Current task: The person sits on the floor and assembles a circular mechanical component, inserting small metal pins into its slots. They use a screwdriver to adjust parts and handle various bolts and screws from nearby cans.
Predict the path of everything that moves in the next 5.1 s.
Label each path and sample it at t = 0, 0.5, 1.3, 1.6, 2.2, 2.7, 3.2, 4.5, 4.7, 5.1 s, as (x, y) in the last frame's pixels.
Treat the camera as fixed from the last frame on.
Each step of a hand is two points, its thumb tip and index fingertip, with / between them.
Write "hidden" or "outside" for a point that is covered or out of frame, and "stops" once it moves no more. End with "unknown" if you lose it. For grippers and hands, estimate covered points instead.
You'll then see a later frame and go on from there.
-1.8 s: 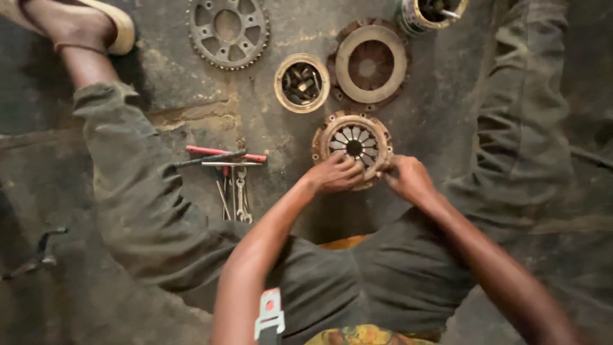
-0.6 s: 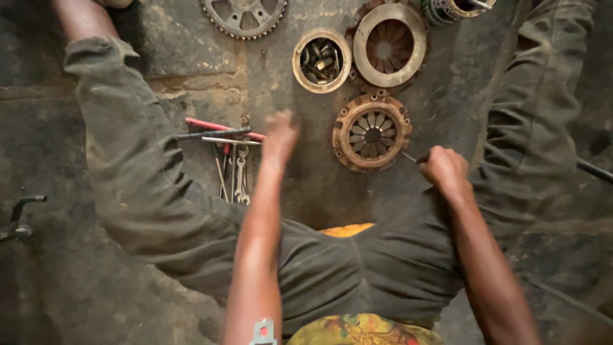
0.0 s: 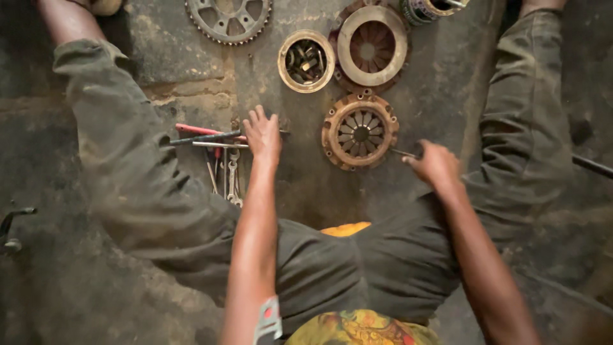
rusty clutch cover with spring fingers: (360, 132) (360, 132) (360, 132) (360, 132) (352, 134) (354, 124) (351, 125) (341, 126) (341, 127) (346, 126)
long steel bolt: (404, 153) (403, 150) (396, 156) (391, 162) (392, 144) (388, 129) (378, 128) (369, 150) (366, 149) (362, 159)
left hand: (270, 127)/(271, 119) (284, 129)/(267, 112) (300, 133)/(283, 113) (308, 143)/(300, 118) (355, 149)/(350, 135) (354, 140)/(363, 113) (356, 150)/(358, 111) (348, 146)/(364, 130) (354, 154)/(362, 130) (351, 140)/(362, 129)
right hand: (405, 159)/(417, 145) (414, 157)/(416, 159) (403, 162)/(408, 164) (401, 170)/(405, 173) (399, 138)/(403, 144) (394, 108)/(409, 113) (381, 92)/(393, 96) (371, 105)/(373, 103) (370, 104)/(374, 104) (364, 105)/(359, 102)

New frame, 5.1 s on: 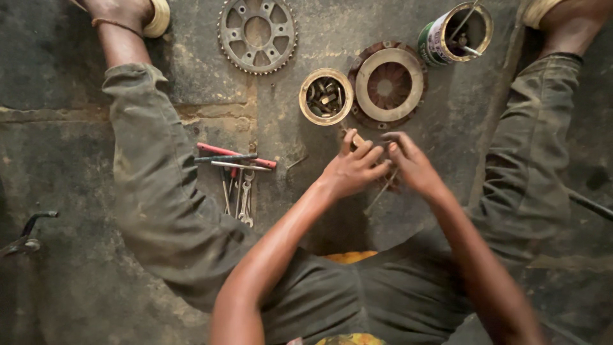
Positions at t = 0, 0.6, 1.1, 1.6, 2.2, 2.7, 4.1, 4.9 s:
rusty clutch cover with spring fingers: (370, 159) (376, 158) (364, 155) (360, 146) (377, 137) (368, 135) (369, 142) (369, 142)
long steel bolt: (381, 193) hidden hidden (327, 203) (327, 203) (327, 203) (405, 183) (412, 181)
short metal bushing: hidden hidden hidden hidden (365, 157) (429, 159) (426, 179) (433, 171)
left hand: (373, 173)/(385, 164) (378, 174)/(381, 148) (379, 174)/(380, 155) (377, 155)/(376, 141) (356, 152)/(356, 126) (353, 152)/(348, 123) (386, 187)/(388, 181) (386, 180)/(393, 165)
right hand: (391, 143)/(384, 138) (425, 163)/(434, 148) (328, 95)/(327, 90) (333, 98)/(331, 89) (364, 167)/(401, 140) (435, 160)/(456, 144) (428, 187)/(435, 172) (428, 173)/(432, 165)

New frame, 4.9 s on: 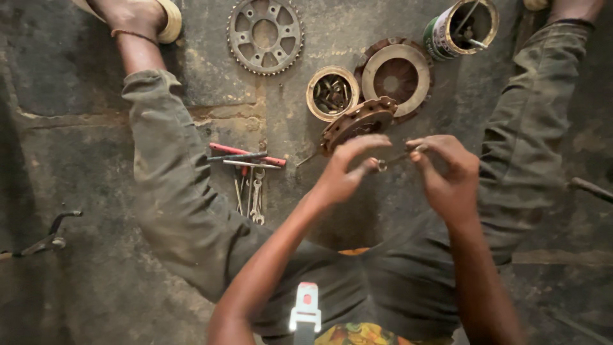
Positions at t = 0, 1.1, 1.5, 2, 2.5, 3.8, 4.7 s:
rusty clutch cover with spring fingers: (358, 126) (365, 120) (372, 126) (383, 137) (387, 161) (372, 153) (371, 157)
long steel bolt: (396, 159) (385, 141) (383, 139) (391, 154) (410, 183) (391, 194) (387, 198)
left hand: (376, 161)/(382, 147) (350, 132)/(344, 107) (354, 142)/(355, 124) (369, 154)/(376, 141) (397, 189)/(406, 181) (374, 186)/(390, 170) (351, 158)/(332, 137)
right hand: (414, 152)/(417, 143) (396, 158)/(394, 150) (396, 156)/(395, 146) (401, 169)/(399, 162) (434, 169)/(413, 170) (393, 205)/(392, 190) (407, 185)/(418, 167)

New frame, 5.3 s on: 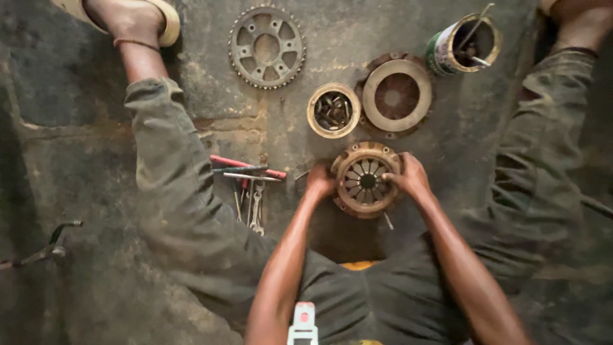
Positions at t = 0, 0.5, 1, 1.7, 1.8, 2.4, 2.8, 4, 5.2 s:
long steel bolt: (480, 61) (480, 61) (480, 61) (474, 62) (476, 63) (495, 49) (543, 116) (392, 131) (391, 112)
left hand: (341, 180)/(336, 168) (339, 183)/(332, 171) (345, 182)/(339, 170) (335, 174)/(327, 167) (335, 171)/(326, 165) (334, 170)/(327, 165) (348, 174)/(337, 155) (356, 168)/(343, 150) (356, 171)/(347, 151)
right hand: (384, 176)/(397, 156) (382, 176)/(395, 157) (388, 177)/(402, 160) (470, 63)/(484, 50) (474, 60)/(488, 47) (525, 45)/(531, 38) outside/(595, 51) (407, 146)/(398, 132) (379, 120)/(387, 114)

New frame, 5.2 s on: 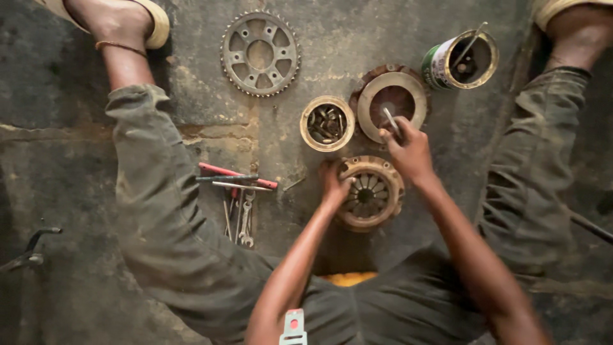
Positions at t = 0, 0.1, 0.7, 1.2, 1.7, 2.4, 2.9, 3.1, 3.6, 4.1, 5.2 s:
white and orange tin can: (327, 124) (327, 124) (327, 124) (327, 124) (327, 124) (323, 129) (310, 146) (318, 139) (325, 150) stops
green and white tin can: (461, 62) (461, 62) (461, 62) (461, 62) (461, 62) (465, 54) (470, 69) (470, 113) (376, 274) (367, 282) (456, 151)
long steel bolt: (392, 123) (378, 117) (313, 119) (325, 138) (312, 133) (497, 73) (507, 69) (514, 109) (418, 238) (426, 242) (510, 154)
left hand: (352, 179)/(343, 159) (352, 179)/(347, 163) (321, 152)/(325, 151) (284, 137)/(287, 133) (281, 138)/(285, 135) (311, 138)/(302, 111) (303, 140)/(292, 122) (316, 132)/(296, 107) (325, 232)/(364, 227) (320, 244)/(361, 228) (339, 189)/(315, 130)
right hand: (381, 132)/(388, 125) (366, 129)/(376, 120) (323, 124)/(321, 111) (341, 135)/(335, 130) (334, 131)/(320, 122) (476, 72)/(488, 70) (488, 82)/(491, 84) (495, 118)/(501, 115) (402, 269)/(393, 238) (401, 259)/(393, 244) (486, 162)/(513, 161)

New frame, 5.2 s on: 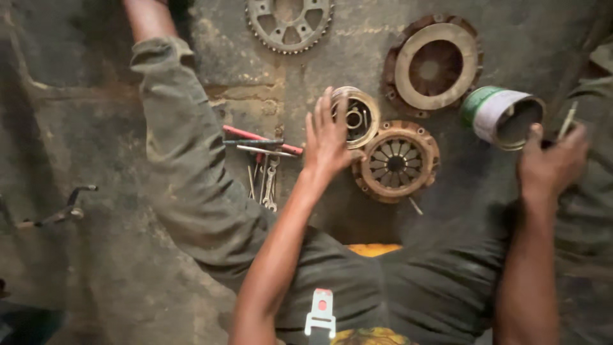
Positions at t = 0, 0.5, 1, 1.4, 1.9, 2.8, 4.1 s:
dark pressure plate with steel ring: (435, 66) (418, 66) (454, 29) (456, 23) stops
white and orange tin can: (351, 117) (317, 135) (319, 130) (333, 114) (376, 113) (390, 97) (406, 99)
green and white tin can: (503, 117) (494, 98) stops
long steel bolt: (567, 121) (381, 80) (430, 33) (398, 118) hidden hidden hidden
left hand: (364, 157)/(341, 92) (325, 167)/(324, 111) (342, 154)/(316, 103) (349, 137)/(318, 86) (367, 128)/(344, 76) (347, 85)/(350, 80) (333, 89)/(330, 91)
right hand: (535, 130)/(569, 129) (373, 104)/(398, 62) (415, 60)/(451, 14) (389, 126)/(381, 125) (426, 107)/(389, 113) (399, 110)/(430, 58) (429, 105)/(434, 72)

